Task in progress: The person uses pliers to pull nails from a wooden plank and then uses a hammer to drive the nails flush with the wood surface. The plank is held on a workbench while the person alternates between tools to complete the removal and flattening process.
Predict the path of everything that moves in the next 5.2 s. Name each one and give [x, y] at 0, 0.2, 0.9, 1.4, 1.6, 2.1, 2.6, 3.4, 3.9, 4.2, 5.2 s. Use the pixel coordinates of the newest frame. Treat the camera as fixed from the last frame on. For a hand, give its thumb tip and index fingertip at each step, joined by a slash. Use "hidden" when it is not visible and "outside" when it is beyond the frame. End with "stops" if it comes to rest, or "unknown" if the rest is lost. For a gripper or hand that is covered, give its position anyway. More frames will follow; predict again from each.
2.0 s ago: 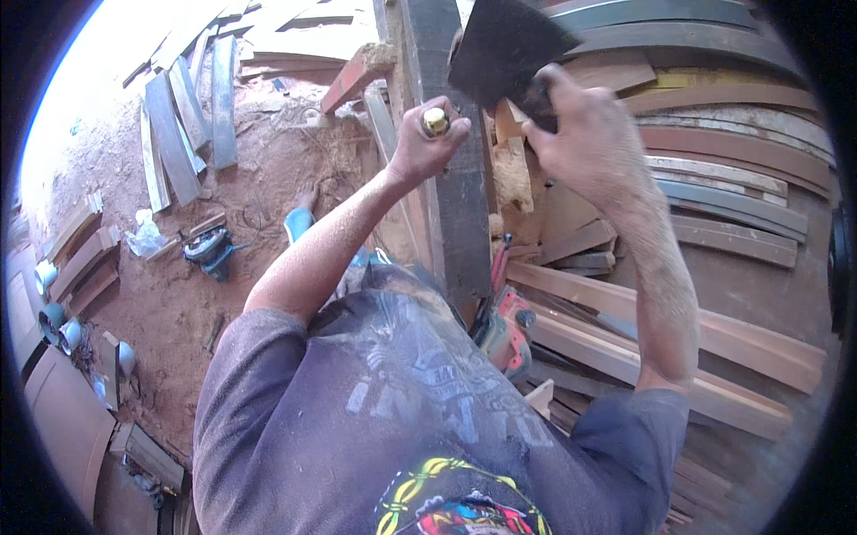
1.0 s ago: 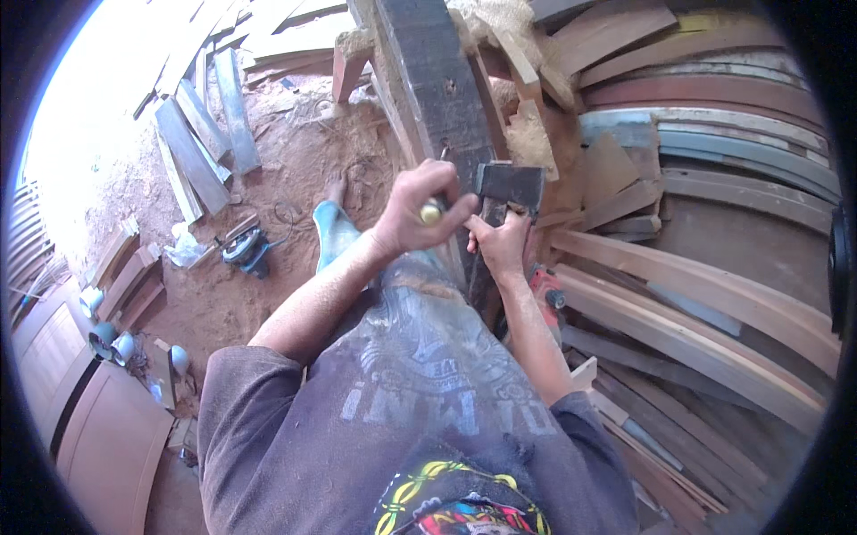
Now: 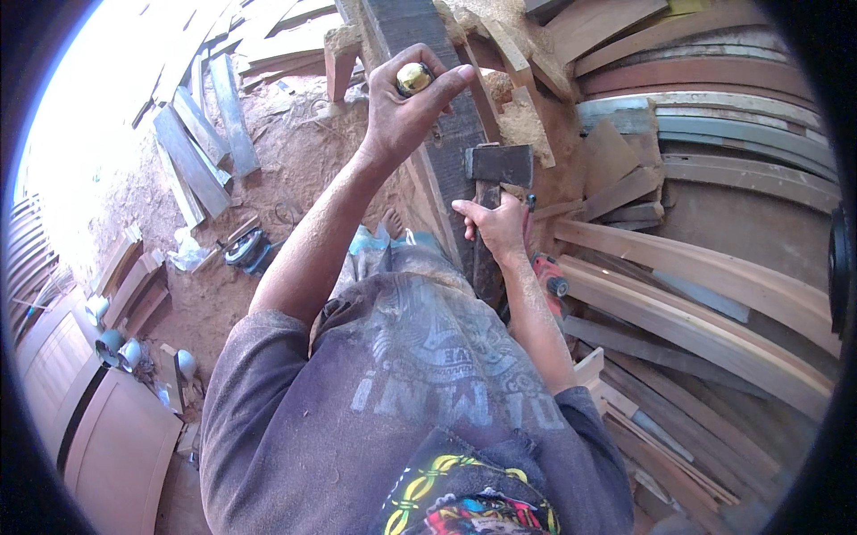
dark steel hatchet with wooden handle: [493, 185] [493, 182] [697, 46] outside hidden [528, 172] [537, 147] [511, 191] [501, 222] [498, 228] [497, 215]
yellow and black handled chisel: [415, 79] [417, 82] [423, 89] [440, 87] [440, 91] [438, 85] [436, 97] [435, 92] [425, 175] [412, 65] [416, 68]
left hand: [471, 71]/[449, 87] [467, 73]/[447, 91] [478, 92]/[454, 101] [477, 87]/[455, 94] [472, 86]/[454, 93] [476, 90]/[456, 95] [473, 98]/[451, 104] [480, 101]/[458, 108] [466, 161]/[436, 162] [458, 59]/[431, 75] [471, 66]/[442, 77]
right hand: [458, 202]/[471, 207] [459, 200]/[472, 202] [586, 69]/[601, 60] [551, 15]/outside [511, 35]/[533, 3] [492, 200]/[507, 199] [508, 185]/[533, 173] [474, 217]/[486, 217] [465, 232]/[475, 242] [462, 237]/[473, 247] [462, 224]/[474, 234]

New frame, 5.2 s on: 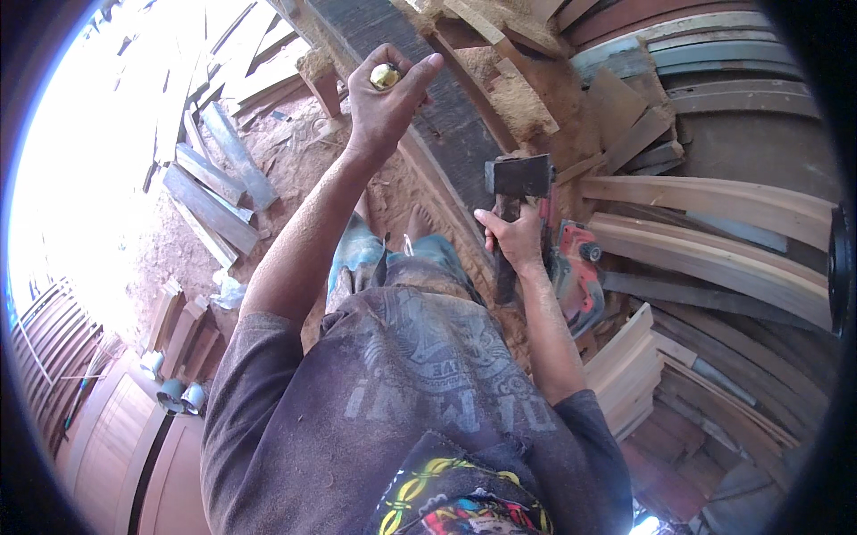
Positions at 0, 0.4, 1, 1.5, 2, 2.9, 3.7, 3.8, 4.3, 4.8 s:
dark steel hatchet with wooden handle: [512, 194] [511, 188] [493, 53] [473, 82] [506, 192] [518, 194] [518, 189] [519, 188] [366, 54] [506, 169]
yellow and black handled chisel: [386, 78] [418, 110] [420, 103] [410, 108] [373, 55] [323, 42] [359, 117] [362, 116] [383, 104] [382, 108]
left hand: [437, 60]/[414, 78] [465, 96]/[432, 106] [464, 90]/[441, 95] [459, 99]/[430, 106] [408, 39]/[392, 57] [340, 9]/[330, 11] [394, 87]/[377, 89] [401, 88]/[383, 90] [421, 84]/[402, 80] [429, 98]/[414, 107]
right hand: [480, 210]/[493, 217] [484, 205]/[498, 208] [519, 114]/[527, 85] [484, 121]/[492, 108] [478, 214]/[489, 219] [485, 211]/[494, 221] [488, 205]/[499, 214] [488, 206]/[499, 214] [415, 88]/[411, 54] [479, 193]/[494, 198]

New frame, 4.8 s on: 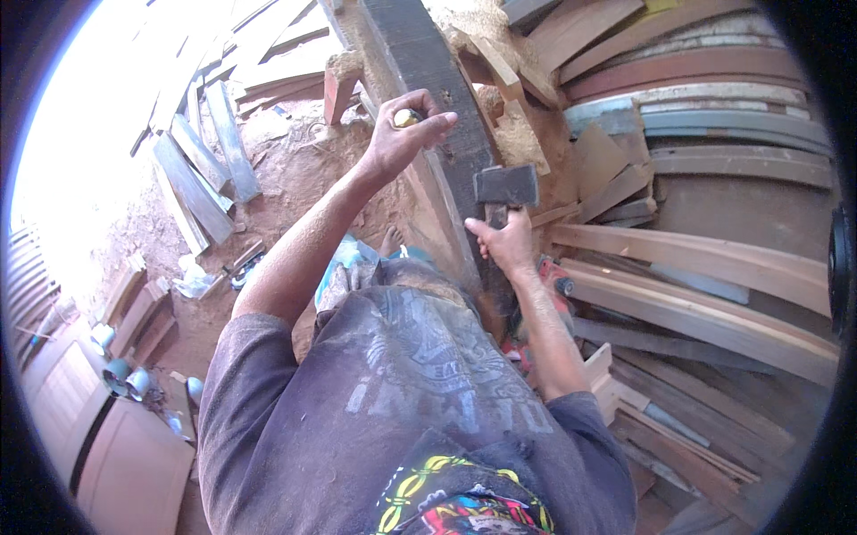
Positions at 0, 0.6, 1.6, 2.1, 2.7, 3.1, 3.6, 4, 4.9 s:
dark steel hatchet with wooden handle: [501, 201] [491, 204] [571, 366] [525, 387] hidden hidden hidden hidden hidden
yellow and black handled chisel: [408, 119] [402, 165] [534, 380] [493, 405] hidden hidden hidden hidden hidden
left hand: [454, 121]/[438, 125] [438, 148]/[423, 156] [498, 385]/[529, 365] [476, 291]/[486, 282] [441, 240]/[437, 230] [348, 251]/[342, 251] [329, 243]/[331, 246] [336, 238]/[335, 239] [342, 232]/[338, 231]
right hand: [472, 218]/[484, 225] [459, 221]/[470, 227] [554, 363]/[559, 350] [510, 385]/[524, 386] [574, 352]/[583, 354] [523, 215]/[529, 206] [449, 172]/[472, 144] stops

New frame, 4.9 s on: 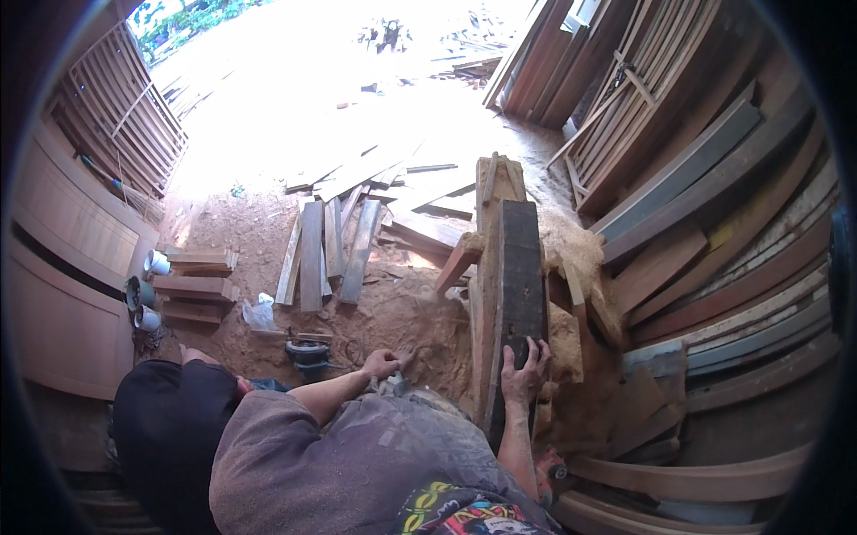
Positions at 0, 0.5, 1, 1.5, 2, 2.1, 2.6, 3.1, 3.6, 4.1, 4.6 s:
left hand: [401, 363]/[398, 362] [553, 370]/[578, 357] outside outside outside outside [567, 501]/[564, 497] [531, 502]/[519, 506] [534, 498]/[529, 500] [537, 495]/[521, 497] [534, 492]/[518, 490]

